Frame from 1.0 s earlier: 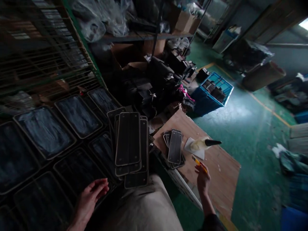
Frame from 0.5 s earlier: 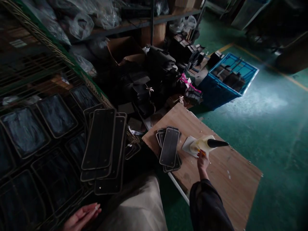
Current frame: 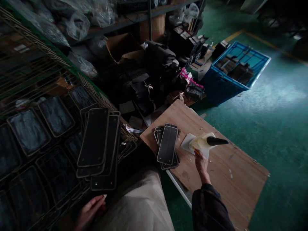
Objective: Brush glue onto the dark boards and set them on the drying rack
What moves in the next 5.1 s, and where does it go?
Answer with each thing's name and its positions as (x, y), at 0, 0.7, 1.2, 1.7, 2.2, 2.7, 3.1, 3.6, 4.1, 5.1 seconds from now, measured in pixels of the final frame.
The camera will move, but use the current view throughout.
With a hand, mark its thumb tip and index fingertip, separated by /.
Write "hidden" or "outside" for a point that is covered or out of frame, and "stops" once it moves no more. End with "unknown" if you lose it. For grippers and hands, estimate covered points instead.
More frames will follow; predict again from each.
yellow-handled glue brush: (197, 151) (202, 154) (203, 162) (190, 152) (143, 154) (75, 134) (73, 126) (75, 131) (64, 179) (53, 181)
dark rounded rectangular board: (94, 137) (94, 137) (94, 137) (94, 137) (94, 137) (94, 138) (98, 144) (95, 144) (96, 140) (95, 140)
right hand: (196, 152)/(195, 149) (205, 152)/(204, 153) (204, 165)/(206, 165) (193, 159)/(196, 158) (147, 167)/(150, 163) (72, 138)/(86, 130) (74, 130)/(77, 127) (75, 136)/(78, 133) (65, 180)/(67, 175) (54, 182)/(57, 179)

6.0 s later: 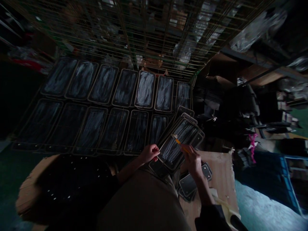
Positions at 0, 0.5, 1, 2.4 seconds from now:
yellow-handled glue brush: (180, 144) (176, 160) (196, 153) (203, 136)
right hand: (184, 150)/(180, 145) (182, 166)/(180, 162) (201, 159)/(200, 154) (203, 140)/(202, 135)

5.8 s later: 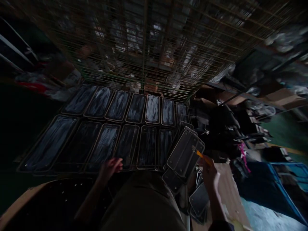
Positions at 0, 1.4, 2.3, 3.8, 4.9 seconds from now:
yellow-handled glue brush: (201, 155) (197, 152) (188, 164) (200, 145) (199, 157)
left hand: (123, 160)/(122, 162) (173, 161)/(171, 162) stops
right hand: (204, 158)/(204, 154) (201, 154)/(198, 152) (194, 164)/(190, 162) (203, 149)/(201, 146) (203, 160)/(201, 158)

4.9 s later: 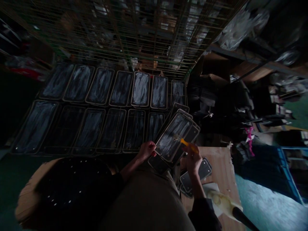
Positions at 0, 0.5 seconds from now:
yellow-handled glue brush: (186, 143) (174, 157)
right hand: (189, 147)/(188, 144) (178, 162)/(177, 158)

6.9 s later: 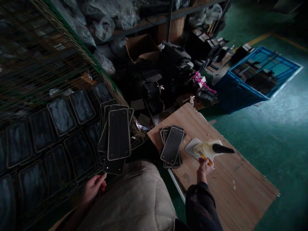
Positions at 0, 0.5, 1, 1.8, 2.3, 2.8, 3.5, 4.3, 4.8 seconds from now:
yellow-handled glue brush: (204, 157) hidden hidden (114, 133) (107, 117) (107, 127) (97, 158) (99, 129) (91, 150)
left hand: (107, 174)/(104, 181) (102, 177)/(103, 178) (84, 182)/(90, 179) (96, 156)/(98, 159) (95, 156)/(98, 159) (94, 157)/(97, 159) stops

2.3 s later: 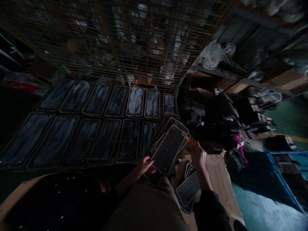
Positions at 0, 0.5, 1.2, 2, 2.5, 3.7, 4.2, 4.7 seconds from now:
yellow-handled glue brush: (190, 141) (184, 148) (171, 170) (176, 144) (166, 158) (176, 151) (182, 149) (172, 171)
right hand: (191, 144)/(190, 140) (186, 149)/(185, 145) (175, 174)/(172, 169) (177, 147)/(176, 143) (172, 159)/(169, 157) (181, 154)/(178, 152) (185, 153)/(182, 149) (177, 173)/(173, 172)

